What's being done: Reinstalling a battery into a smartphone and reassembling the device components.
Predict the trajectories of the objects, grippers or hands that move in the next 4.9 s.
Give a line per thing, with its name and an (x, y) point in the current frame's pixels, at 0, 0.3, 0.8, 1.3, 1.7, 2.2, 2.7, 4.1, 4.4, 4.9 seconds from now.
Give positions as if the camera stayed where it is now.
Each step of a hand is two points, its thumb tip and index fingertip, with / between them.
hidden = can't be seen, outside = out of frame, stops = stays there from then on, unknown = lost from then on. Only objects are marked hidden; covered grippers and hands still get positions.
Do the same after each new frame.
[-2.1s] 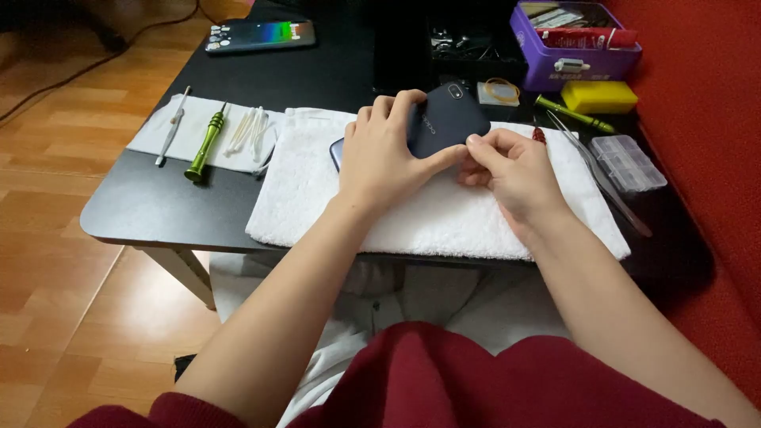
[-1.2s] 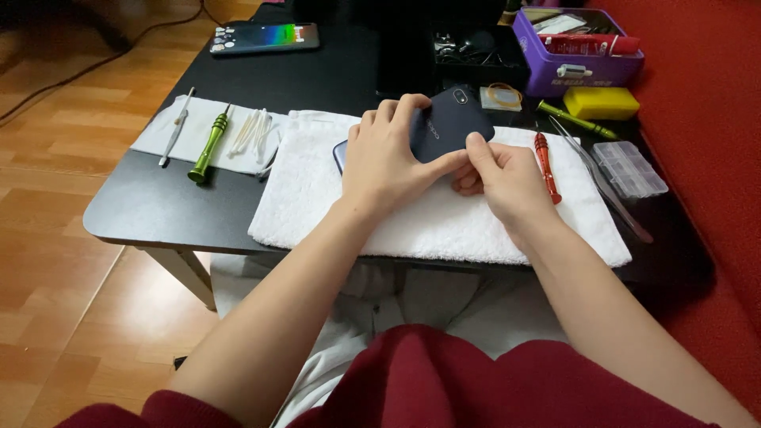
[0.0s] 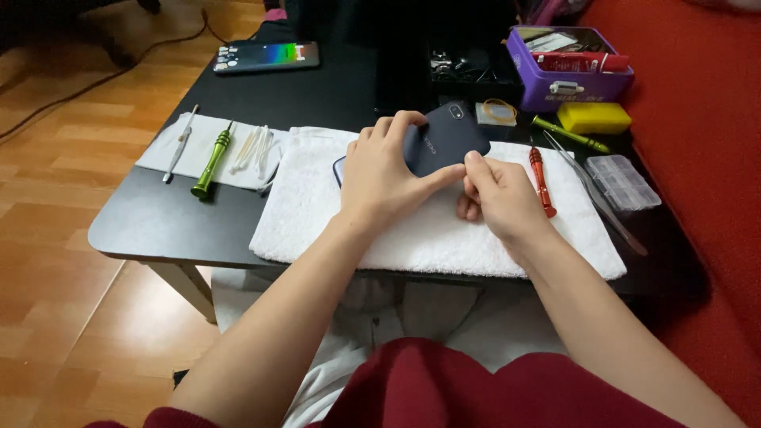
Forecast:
dark blue OPPO smartphone: (423, 146) (423, 147) (422, 143) (420, 139) (417, 139) (406, 130) (402, 151) stops
small SIM card tray: hidden hidden (471, 158) (471, 156) (470, 155) (459, 159) (471, 141) stops
left hand: (466, 174)/(424, 124) (467, 175)/(424, 125) (461, 166)/(418, 121) (461, 161)/(412, 117) (461, 159)/(410, 114) (441, 143)/(396, 95) (429, 171)/(392, 119) (431, 171)/(390, 130) (432, 177)/(391, 127) (430, 179)/(391, 130)
right hand: (470, 152)/(468, 196) (472, 157)/(470, 198) (474, 164)/(469, 198) (475, 161)/(462, 190) (475, 158)/(466, 194) (461, 160)/(470, 201) (490, 161)/(482, 144) (478, 127)/(478, 125) (486, 132)/(475, 127) (482, 139)/(473, 135)

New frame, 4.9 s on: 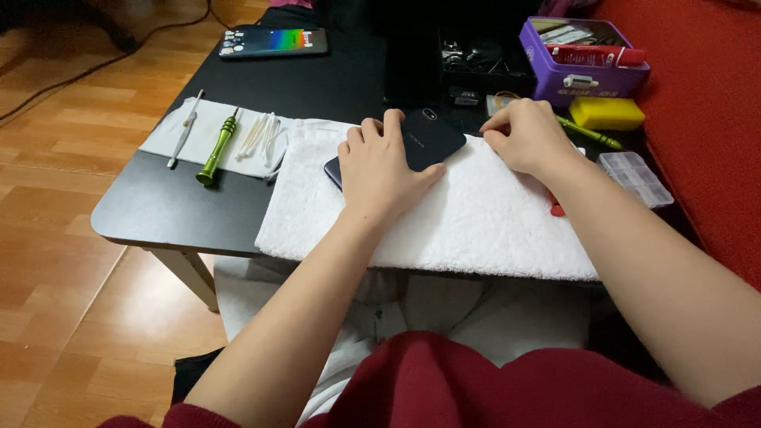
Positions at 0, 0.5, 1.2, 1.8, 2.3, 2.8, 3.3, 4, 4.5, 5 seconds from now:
dark blue OPPO smartphone: (411, 145) (411, 145) (411, 145) (411, 145) (411, 145) (411, 145) (411, 145) (411, 145) (422, 133) (424, 135)
left hand: (439, 172)/(400, 121) (441, 173)/(401, 122) (440, 172)/(401, 122) (440, 172)/(401, 122) (441, 172)/(402, 122) (439, 172)/(401, 120) (440, 172)/(401, 122) (441, 165)/(401, 123) (457, 161)/(410, 98) (459, 161)/(423, 99)
right hand: (492, 132)/(483, 128) (489, 137)/(482, 132) (491, 136)/(464, 130) (492, 135)/(472, 112) (490, 138)/(482, 132) (491, 138)/(482, 126) (490, 142)/(485, 134) (490, 133)/(487, 116) (475, 134)/(466, 101) (475, 154)/(490, 95)

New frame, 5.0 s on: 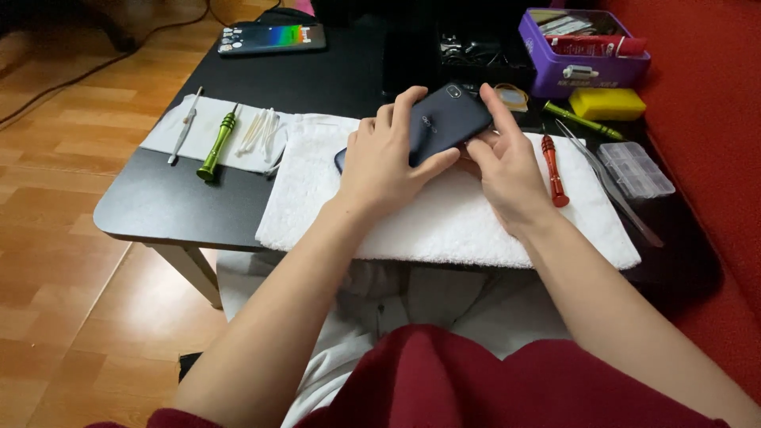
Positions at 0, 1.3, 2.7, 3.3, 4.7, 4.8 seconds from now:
dark blue OPPO smartphone: (422, 128) (430, 138) stops
left hand: (456, 154)/(420, 92) (450, 120)/(436, 134) (457, 121)/(435, 132) (463, 111)/(429, 134) (461, 120)/(426, 137) (455, 111)/(428, 138)
right hand: (473, 148)/(488, 88) (471, 118)/(462, 119) (484, 122)/(464, 123) (487, 124)/(466, 121) (493, 131)/(469, 123) (492, 133)/(469, 122)

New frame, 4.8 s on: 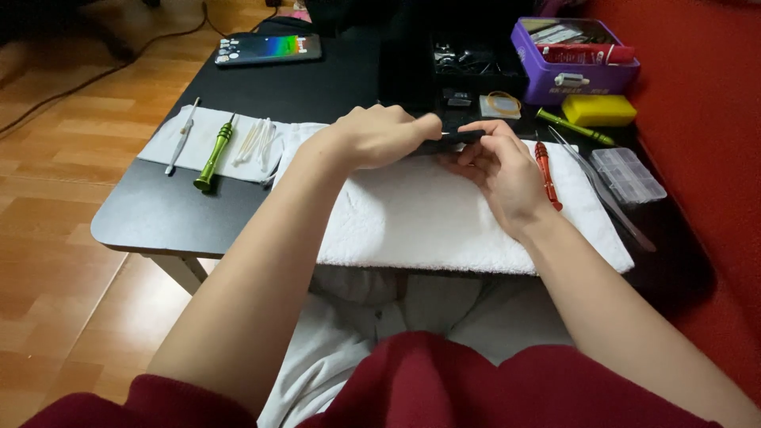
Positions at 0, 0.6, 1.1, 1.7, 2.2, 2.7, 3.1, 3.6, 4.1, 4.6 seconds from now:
dark blue OPPO smartphone: (426, 147) (414, 146) (415, 146) (459, 136) (425, 129) (420, 131) (406, 118) (406, 124) (411, 120) (423, 120)
left hand: (447, 120)/(422, 146) (432, 101)/(428, 139) (434, 100)/(422, 140) (464, 142)/(435, 144) (466, 122)/(447, 127) (456, 105)/(443, 126) (446, 121)/(438, 102) (438, 125)/(421, 115) (445, 125)/(428, 116) (452, 129)/(435, 119)
right hand: (485, 141)/(462, 130) (480, 140)/(462, 129) (480, 137)/(463, 129) (487, 139)/(466, 125) (482, 125)/(464, 113) (471, 106)/(454, 101) (471, 100)/(459, 96) (448, 109)/(447, 103) (449, 118)/(452, 109) (455, 126)/(443, 117)

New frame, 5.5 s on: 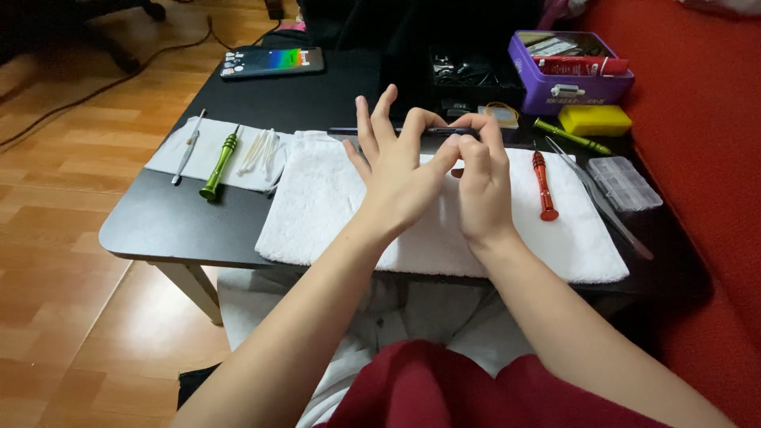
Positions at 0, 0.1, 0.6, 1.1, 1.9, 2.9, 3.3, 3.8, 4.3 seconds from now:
dark blue OPPO smartphone: (402, 132) (417, 135) (413, 120) (409, 115) (403, 109) (403, 112) (420, 126) (427, 139) (430, 143)
left hand: (461, 142)/(444, 133) (460, 140)/(443, 132) (454, 118)/(439, 110) (448, 110)/(436, 107) (428, 101)/(411, 72) (421, 113)/(351, 69) (423, 118)/(333, 78) (417, 128)/(330, 92) (418, 132)/(334, 90)
right hand: (464, 135)/(453, 128) (464, 136)/(452, 129) (460, 114)/(447, 108) (452, 107)/(437, 105) (433, 91)/(421, 93) (466, 107)/(447, 105) (479, 115)/(460, 109) (499, 133)/(479, 124) (508, 139)/(488, 130)

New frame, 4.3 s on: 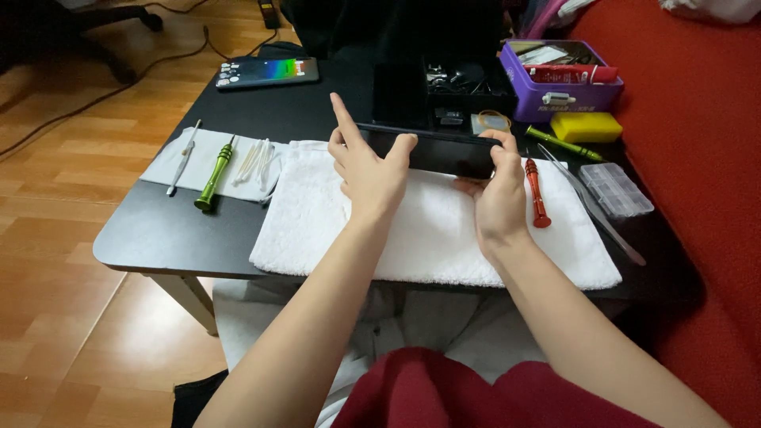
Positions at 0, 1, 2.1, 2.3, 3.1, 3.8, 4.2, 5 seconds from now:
dark blue OPPO smartphone: (424, 151) (427, 151) (430, 150) (429, 151) (429, 151) (438, 144) (446, 140) (453, 135)
left hand: (412, 141)/(329, 99) (399, 137)/(346, 101) (368, 122)/(371, 117) (366, 124)/(370, 117) (359, 130)/(369, 118) (375, 111)/(380, 120) (374, 111)/(385, 109) (386, 104)/(384, 86)
right hand: (501, 147)/(481, 137) (501, 149)/(484, 139) (504, 148)/(486, 139) (505, 148)/(486, 138) (507, 145)/(488, 138) (513, 127)/(501, 137) (520, 130)/(506, 138) (530, 133)/(516, 141)

